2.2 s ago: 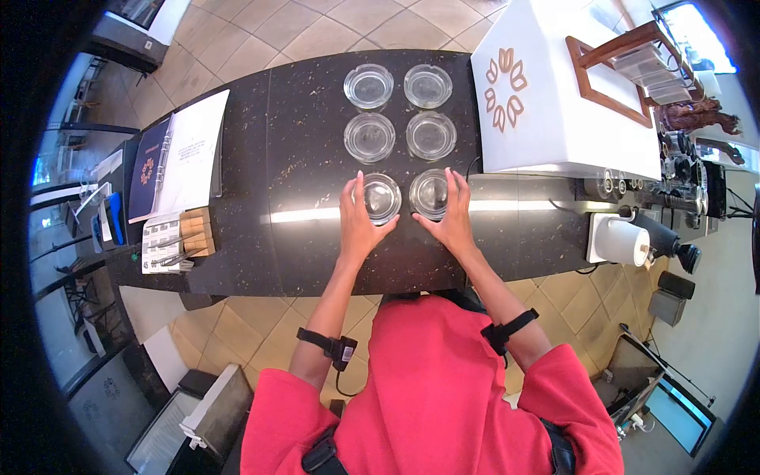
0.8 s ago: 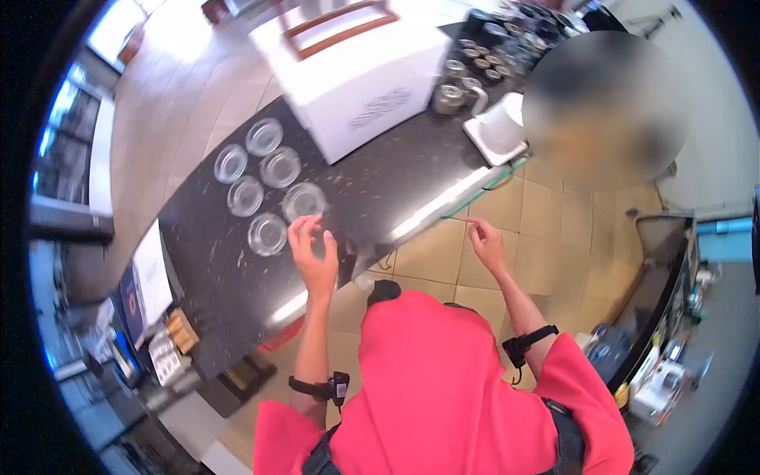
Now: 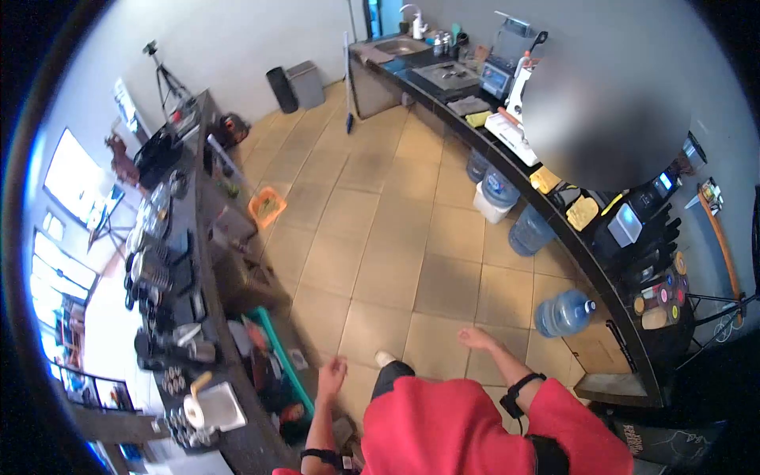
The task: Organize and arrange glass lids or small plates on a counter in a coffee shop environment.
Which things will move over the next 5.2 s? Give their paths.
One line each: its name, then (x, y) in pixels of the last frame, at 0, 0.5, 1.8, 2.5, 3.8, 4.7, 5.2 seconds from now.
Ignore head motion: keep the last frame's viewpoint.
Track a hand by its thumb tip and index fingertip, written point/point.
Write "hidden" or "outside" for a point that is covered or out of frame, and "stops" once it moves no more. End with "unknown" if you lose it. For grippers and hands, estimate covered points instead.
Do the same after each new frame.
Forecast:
clear glass ashtray: hidden hidden (469, 45) (476, 57) (470, 41) (433, 95) (444, 191)
clear glass ashtray: hidden hidden (480, 49) (484, 53) (471, 40) (397, 122) (362, 222)
left hand: (344, 363)/(343, 362) (318, 274)/(321, 273) (454, 57)/(461, 49) (471, 66)/(483, 62) (464, 54)/(478, 46) (419, 107)/(450, 111) (432, 194)/(461, 219)
right hand: (457, 339)/(457, 338) (450, 232)/(451, 233) (467, 61)/(480, 55) (477, 66)/(496, 60) (460, 54)/(484, 53) (395, 133)/(400, 158) (374, 223)/(352, 263)

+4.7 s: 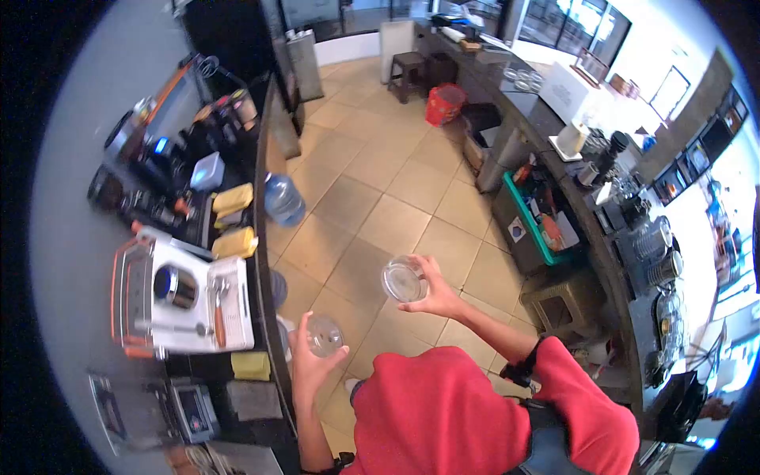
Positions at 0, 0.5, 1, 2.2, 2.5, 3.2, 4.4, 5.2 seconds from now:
clear glass ashtray: (321, 335) (383, 183) (426, 95) (479, 47) (489, 50) (506, 57) (515, 58) (516, 58)
clear glass ashtray: (404, 280) (465, 175) (480, 112) (502, 56) (509, 53) (519, 62) (524, 64) (525, 66)
left hand: (345, 352)/(307, 312) (388, 208)/(374, 171) (429, 112)/(423, 92) (477, 54)/(482, 48) (486, 57)/(493, 50) (503, 62)/(510, 56) (513, 63)/(513, 53) (515, 62)/(512, 53)
right hand: (402, 310)/(408, 257) (452, 197)/(474, 171) (468, 126)/(489, 116) (493, 59)/(510, 61) (500, 56)/(517, 57) (512, 63)/(528, 66) (517, 65)/(531, 66) (518, 65)/(531, 70)

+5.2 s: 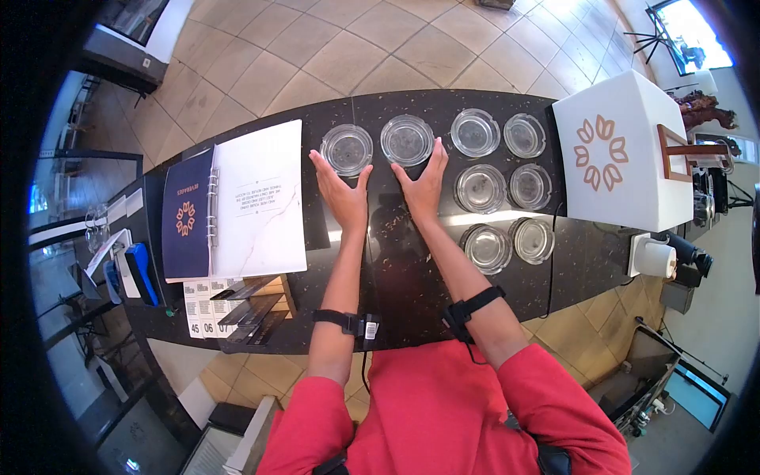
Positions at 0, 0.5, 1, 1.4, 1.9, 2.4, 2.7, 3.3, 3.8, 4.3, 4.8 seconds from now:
left hand: (373, 165)/(312, 152) (372, 166)/(313, 154) (370, 165)/(315, 153) (370, 164)/(315, 151) (370, 165)/(314, 152) (389, 246)/(374, 222) (505, 329)/(524, 322) (537, 363)/(540, 363) (564, 345)/(564, 341) (611, 360)/(611, 356) (629, 341)/(627, 338)
right hand: (393, 165)/(441, 138) (394, 164)/(441, 138) (395, 164)/(441, 137) (395, 165)/(441, 137) (405, 188)/(446, 156) (520, 318)/(517, 305) (554, 383)/(556, 376) (467, 420)/(462, 420) (520, 424)/(519, 422) (563, 418)/(561, 418) (609, 408)/(607, 407)

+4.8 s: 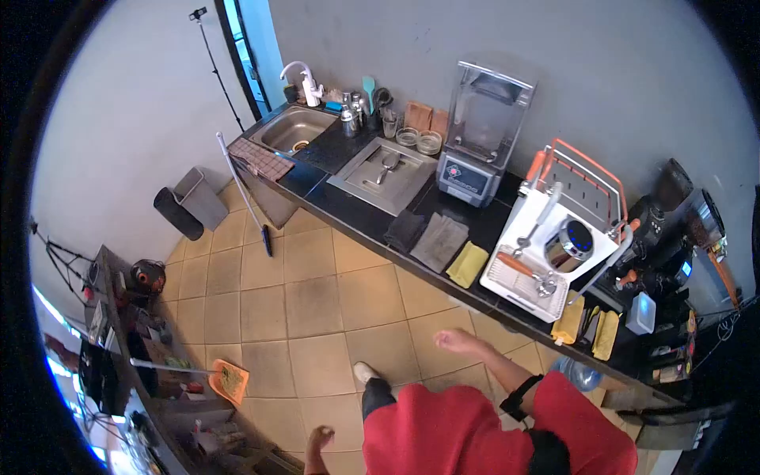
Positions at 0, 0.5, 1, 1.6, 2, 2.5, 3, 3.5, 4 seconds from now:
clear glass ashtray: (407, 137) (407, 137) (407, 137) (411, 137) (411, 137) (410, 141) (400, 143) (382, 156) (438, 326)
clear glass ashtray: (429, 141) (429, 141) (429, 141) (429, 140) (429, 141) (429, 141) (427, 134) (408, 181) (422, 406)
left hand: (334, 426)/(334, 426) (333, 242)/(334, 237) (382, 170)/(388, 152) (413, 147)/(418, 134) (414, 150)/(420, 132) (410, 151)/(418, 136) (402, 158)/(408, 137) (379, 175)/(392, 152) (414, 340)/(462, 326)
right hand: (437, 344)/(437, 341) (389, 228)/(389, 223) (401, 167)/(407, 156) (414, 153)/(437, 138) (417, 149)/(442, 132) (418, 148)/(443, 132) (415, 141)/(441, 125) (389, 195)/(431, 172) (399, 390)/(446, 424)

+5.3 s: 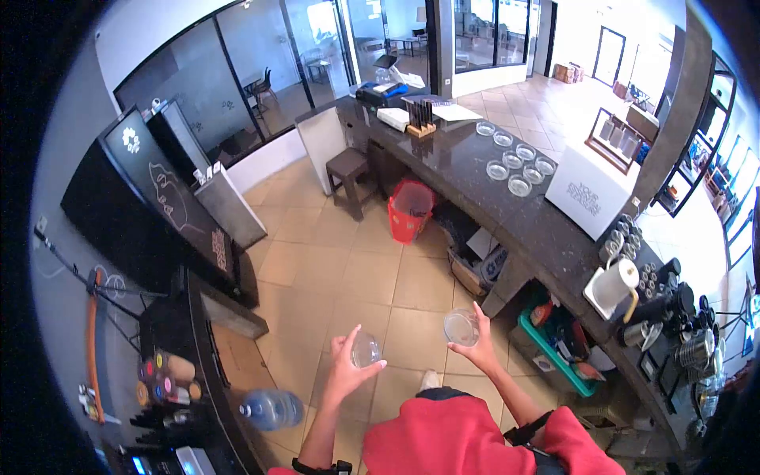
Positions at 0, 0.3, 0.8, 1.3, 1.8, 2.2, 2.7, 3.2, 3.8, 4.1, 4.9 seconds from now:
clear glass ashtray: (363, 350) (366, 269) (407, 174) (447, 147) (463, 139) (469, 137) stops
clear glass ashtray: (462, 328) (450, 253) (452, 177) (474, 153) (485, 150) stops
left hand: (384, 367)/(357, 328) (385, 280)/(363, 247) (410, 184)/(412, 160) (447, 155)/(454, 136) (463, 146)/(470, 127) (470, 144)/(477, 124) (471, 143)/(469, 124) (471, 143)/(466, 126) unknown
right hand: (449, 348)/(476, 304) (438, 268)/(463, 229) (436, 180)/(464, 160) (461, 151)/(486, 141) (474, 148)/(497, 138) (476, 148)/(498, 140) (479, 147)/(498, 140) (479, 148)/(499, 141) (479, 148)/(499, 141) (479, 148)/(498, 140) (469, 145)/(475, 142)

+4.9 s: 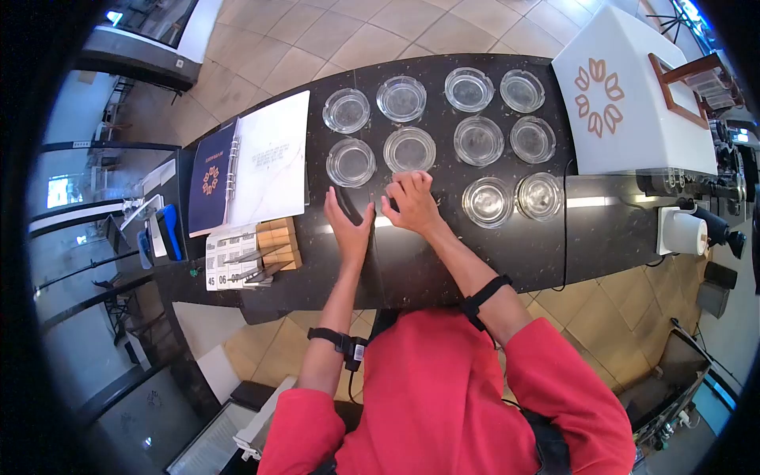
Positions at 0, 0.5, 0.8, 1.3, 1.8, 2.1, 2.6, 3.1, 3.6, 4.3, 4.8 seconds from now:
left hand: (372, 205)/(331, 186) (370, 298)/(360, 284) (385, 379)/(377, 375) (500, 431)/(501, 428) (564, 394)/(563, 391) (570, 374)/(567, 372) (591, 355)/(587, 354) (648, 351)/(646, 347) (672, 335)/(670, 334) (681, 394)/(679, 393) (677, 407)/(676, 407)
right hand: (385, 199)/(389, 187) (381, 281)/(390, 277) (378, 321)/(382, 317) (400, 327)/(413, 323) (442, 425)/(440, 422) (497, 442)/(496, 440) (551, 433)/(549, 431) (590, 415)/(588, 412) (638, 408)/(637, 406) (659, 426)/(657, 429) (642, 443)/(635, 454)

